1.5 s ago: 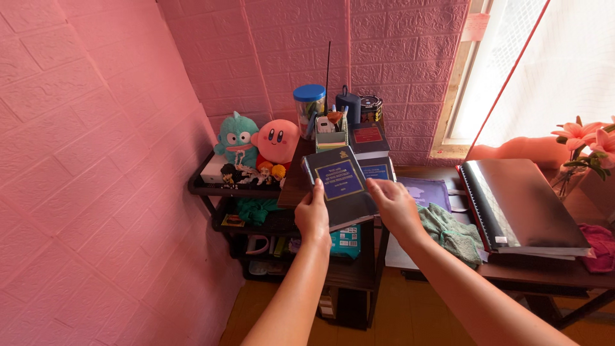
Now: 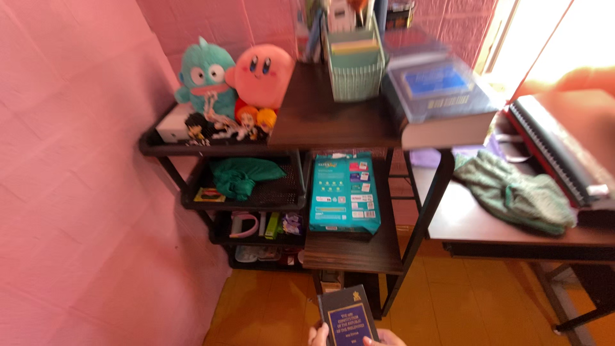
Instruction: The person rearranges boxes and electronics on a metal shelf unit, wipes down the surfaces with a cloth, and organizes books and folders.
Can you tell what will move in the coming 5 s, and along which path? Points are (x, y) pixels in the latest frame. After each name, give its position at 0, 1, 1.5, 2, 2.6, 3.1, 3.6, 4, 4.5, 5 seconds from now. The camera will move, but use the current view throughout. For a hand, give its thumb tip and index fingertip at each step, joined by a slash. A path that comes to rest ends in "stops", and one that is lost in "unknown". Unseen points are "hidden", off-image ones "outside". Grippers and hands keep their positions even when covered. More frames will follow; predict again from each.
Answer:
thin black book with navy, gold-bordered label: (348, 321) (364, 312) (361, 302) (356, 296) (356, 290) (356, 293) hidden hidden hidden hidden
left hand: (324, 313)/(330, 311) (350, 319)/(345, 308) (353, 317)/(345, 302) (355, 318)/(356, 301) (354, 311)/(355, 294) (354, 313)/(356, 295) (357, 320)/(355, 301) (361, 320)/(350, 296) (367, 288)/(363, 283) (402, 243)/(381, 204)
right hand: (361, 339)/(347, 336) (375, 319)/(373, 313) (368, 318)/(377, 306) (361, 306)/(364, 292) (362, 300)/(365, 286) (361, 321)/(361, 296) (361, 316)/(361, 296) (367, 321)/(366, 298) (384, 301)/(391, 277) (418, 251)/(429, 209)

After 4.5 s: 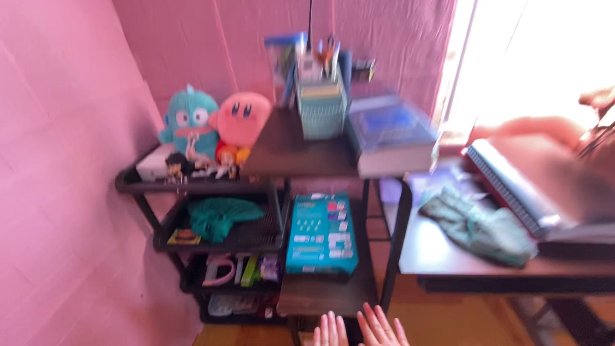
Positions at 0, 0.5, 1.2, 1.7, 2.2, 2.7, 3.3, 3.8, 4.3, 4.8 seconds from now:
thick black Civil Code book with bright blue label: (389, 130) (389, 130) (389, 130) (389, 130) (393, 155) (390, 178) (382, 182) (360, 256) (365, 315) outside
left hand: (341, 321)/(337, 315) (364, 267)/(344, 232) (429, 110)/(386, 66) (410, 117)/(359, 102) (383, 130)/(352, 147) (358, 140)/(330, 159) (334, 131)/(316, 154) (317, 217)/(305, 225) (330, 287)/(321, 288) (324, 343)/(316, 342)
right hand: (358, 335)/(363, 310) (378, 275)/(385, 237) (487, 142)/(481, 118) (433, 145)/(455, 137) (431, 153)/(429, 171) (433, 168)/(408, 160) (422, 163)/(397, 151) (395, 249)/(380, 217) (392, 315)/(380, 283) outside/(363, 339)

